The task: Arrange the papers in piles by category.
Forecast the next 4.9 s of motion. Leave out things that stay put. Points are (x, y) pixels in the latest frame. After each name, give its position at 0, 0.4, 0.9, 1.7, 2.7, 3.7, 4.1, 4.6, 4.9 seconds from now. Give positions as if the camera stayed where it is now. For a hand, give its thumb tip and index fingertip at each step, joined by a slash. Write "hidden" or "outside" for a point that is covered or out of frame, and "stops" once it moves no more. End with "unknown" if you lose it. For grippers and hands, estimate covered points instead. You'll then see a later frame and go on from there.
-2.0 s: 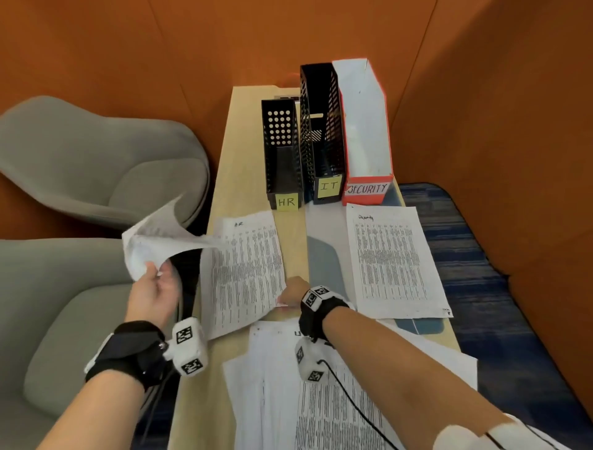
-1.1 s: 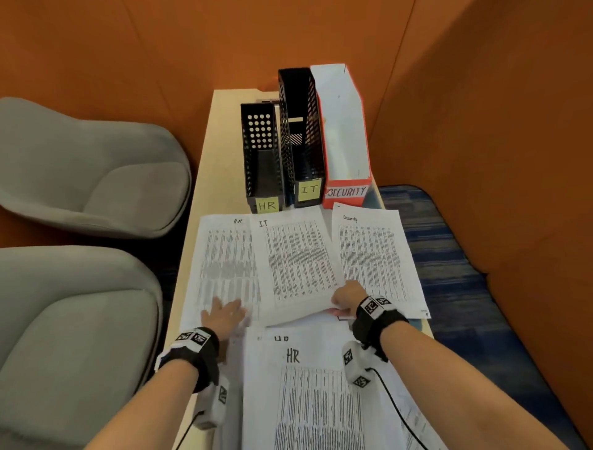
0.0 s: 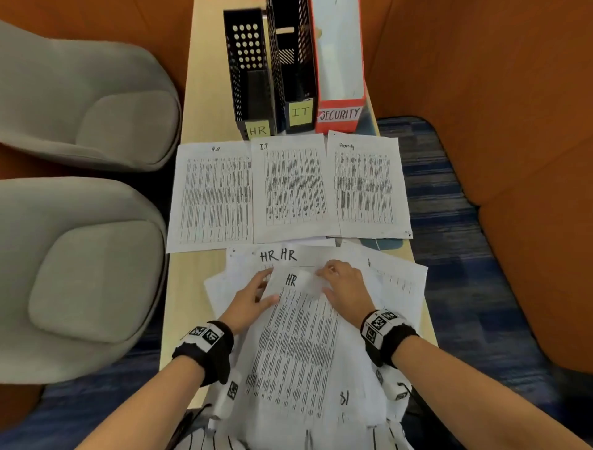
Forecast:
bunch of printed sheets marked HR: (296, 350) (305, 344) (303, 340) (261, 246) (204, 189) (207, 193) stops
HR sheet with a stroke at the bottom: hidden hidden hidden (303, 347) (303, 347) (321, 291) (317, 260) (319, 258) (325, 262)
left hand: (280, 295)/(276, 271) (271, 276)/(267, 269) (264, 268)/(268, 265) (226, 233)/(230, 230) (223, 231)/(221, 218) (244, 283)/(241, 274) (253, 272)/(256, 266) (245, 240)/(246, 244) (245, 222)/(246, 221)
right hand: (325, 287)/(317, 274) (337, 284)/(327, 284) (321, 280)/(317, 277) (301, 259)/(300, 235) (310, 258)/(308, 225) (371, 238)/(366, 238) (339, 190)/(336, 185) (363, 204)/(360, 206) (347, 189)/(344, 194)

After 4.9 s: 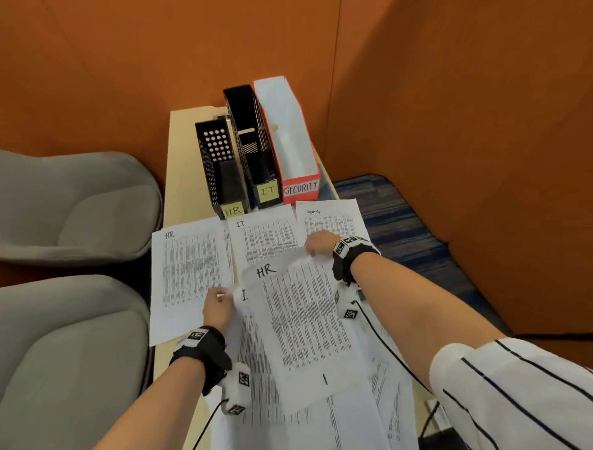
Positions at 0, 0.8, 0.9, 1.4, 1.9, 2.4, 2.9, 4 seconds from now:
HR sheet with a stroke at the bottom: (306, 323) (306, 326) (306, 335) (315, 375) (305, 358) (299, 340) (267, 267) (195, 272)
bunch of printed sheets marked IT: (262, 390) (262, 390) (262, 390) (262, 390) (262, 390) (262, 390) (262, 390) (292, 364)
left hand: (228, 296)/(229, 295) (228, 304)/(230, 288) (230, 309)/(237, 294) (251, 326)/(245, 309) (249, 317)/(238, 306) (278, 344)/(261, 323) (244, 299)/(241, 292) (186, 308)/(179, 299)
right hand: (316, 251)/(315, 256) (308, 252)/(308, 252) (311, 255)/(308, 255) (337, 297)/(331, 293) (322, 290)/(319, 282) (309, 275)/(305, 272) (301, 298)/(302, 295) (316, 317)/(317, 294)

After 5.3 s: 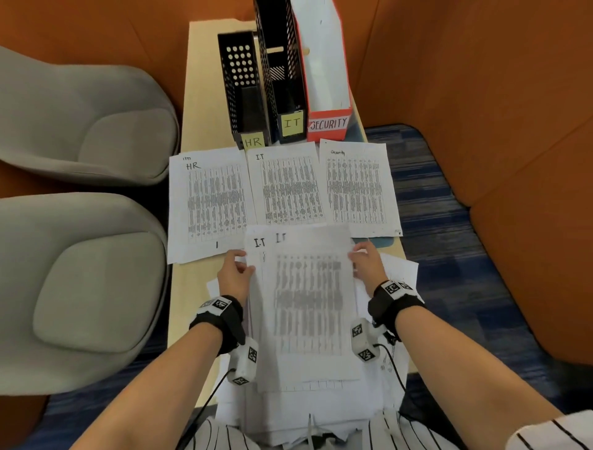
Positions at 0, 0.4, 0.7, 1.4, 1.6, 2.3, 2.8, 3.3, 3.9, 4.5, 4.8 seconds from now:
bunch of printed sheets marked IT: (308, 302) (313, 312) (315, 315) (316, 310) (316, 308) (312, 282) (306, 263) (314, 247) (280, 171) (289, 187) (283, 190)
left hand: (251, 266)/(247, 256) (250, 268)/(253, 268) (257, 268)/(261, 261) (266, 262)/(272, 254) (262, 253)/(271, 252) (262, 249)/(272, 247) (240, 236)/(245, 232) (262, 202)/(268, 212) (246, 192)/(243, 188) (259, 239)/(257, 261) (271, 272)/(266, 281)
right hand: (348, 255)/(351, 250) (350, 268)/(354, 262) (341, 265)/(354, 240) (315, 248)/(317, 242) (324, 254)/(325, 251) (331, 236)/(327, 233) (334, 224)/(329, 219) (322, 184)/(322, 186) (329, 172)/(350, 162) (333, 215)/(329, 211) (318, 231)/(321, 237)

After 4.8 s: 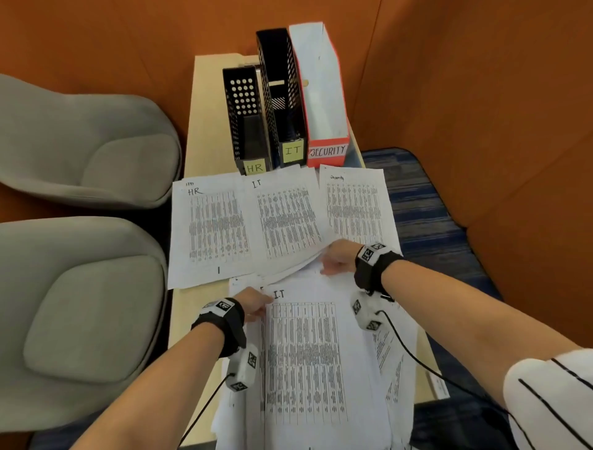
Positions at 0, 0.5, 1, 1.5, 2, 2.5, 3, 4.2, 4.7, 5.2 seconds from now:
thin bunch of printed sheets marked IT: (306, 357) (315, 354) (323, 355) (302, 297) (276, 242) (293, 210) (272, 227) stops
bunch of printed sheets marked H-R: hidden hidden hidden (302, 389) (302, 389) (302, 389) (302, 389) (278, 362) (268, 363) (287, 372)
left hand: (273, 297)/(268, 307) (286, 301)/(289, 298) (290, 318)/(279, 313) (283, 286)/(280, 281) (259, 246)/(246, 243) (245, 276)/(243, 287) (255, 306)/(249, 305) (271, 304)/(265, 304) (267, 307)/(265, 291) (267, 322)/(268, 300)
right hand: (319, 256)/(323, 262) (330, 291)/(327, 292) (325, 302)/(317, 272) (321, 222)/(323, 218) (313, 248)/(311, 240) (334, 238)/(338, 235) (324, 242)/(332, 214) (305, 272)/(295, 259) (283, 284)/(274, 256) (289, 292)/(293, 277)

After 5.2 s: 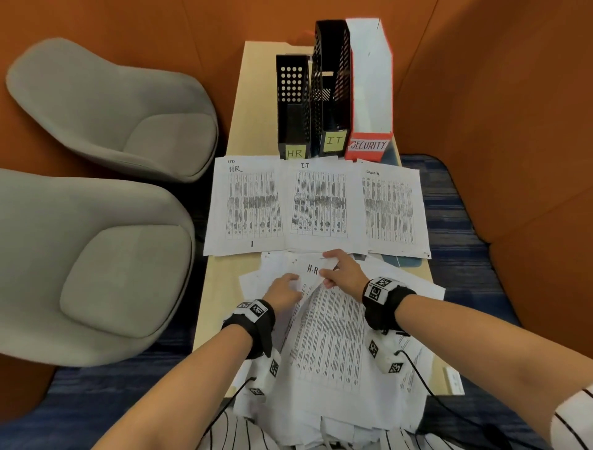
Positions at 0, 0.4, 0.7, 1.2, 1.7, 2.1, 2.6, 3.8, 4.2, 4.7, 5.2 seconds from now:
bunch of printed sheets marked H-R: (329, 332) (325, 332) (326, 332) (327, 309) (318, 169) (309, 116) (245, 199) (253, 205) stops
bunch of printed sheets marked IT: hidden hidden hidden hidden (332, 326) (332, 326) (332, 326) (348, 328) (350, 328) (349, 321) (353, 322)
left hand: (297, 296)/(297, 278) (289, 292)/(287, 276) (300, 295)/(297, 285) (311, 305)/(304, 301) (284, 160)/(290, 173) (253, 164)/(254, 157) (214, 229)/(214, 230) (318, 293)/(301, 279) (318, 289)/(320, 288) (297, 296)/(277, 277) (315, 285)/(318, 286)
right hand: (320, 271)/(325, 259) (333, 272)/(323, 267) (328, 271)/(324, 250) (332, 245)/(327, 242) (340, 214)/(339, 200) (331, 148)/(331, 139) (336, 277)/(343, 261) (370, 266)/(358, 261) (369, 275)/(365, 264) (386, 272)/(374, 270) (370, 267)/(359, 252)

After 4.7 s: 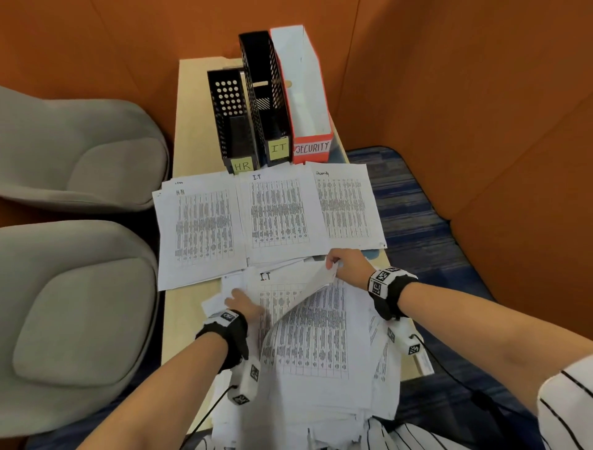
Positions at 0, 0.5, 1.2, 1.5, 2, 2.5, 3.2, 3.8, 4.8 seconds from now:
bunch of printed sheets marked IT: (310, 327) (315, 326) (302, 300) (303, 299) (309, 261) (283, 200) (271, 211) stops
printed sheets marked Security: hidden hidden hidden hidden (328, 349) (328, 349) (328, 349) (338, 329) (332, 261)
left hand: (262, 310)/(240, 294) (274, 296)/(278, 297) (272, 257)/(275, 264) (275, 278)/(279, 276) (274, 274)/(274, 266) (254, 224)/(241, 216) (288, 303)/(278, 302) (289, 295)/(297, 295) (271, 264)/(278, 258)
right hand: (342, 270)/(330, 271) (325, 268)/(313, 255) (318, 249)/(304, 223) (312, 242)/(315, 246) (324, 192)/(325, 190) (325, 243)/(323, 240) (322, 251)/(325, 250) (346, 282)/(356, 276) (361, 251)/(379, 260)

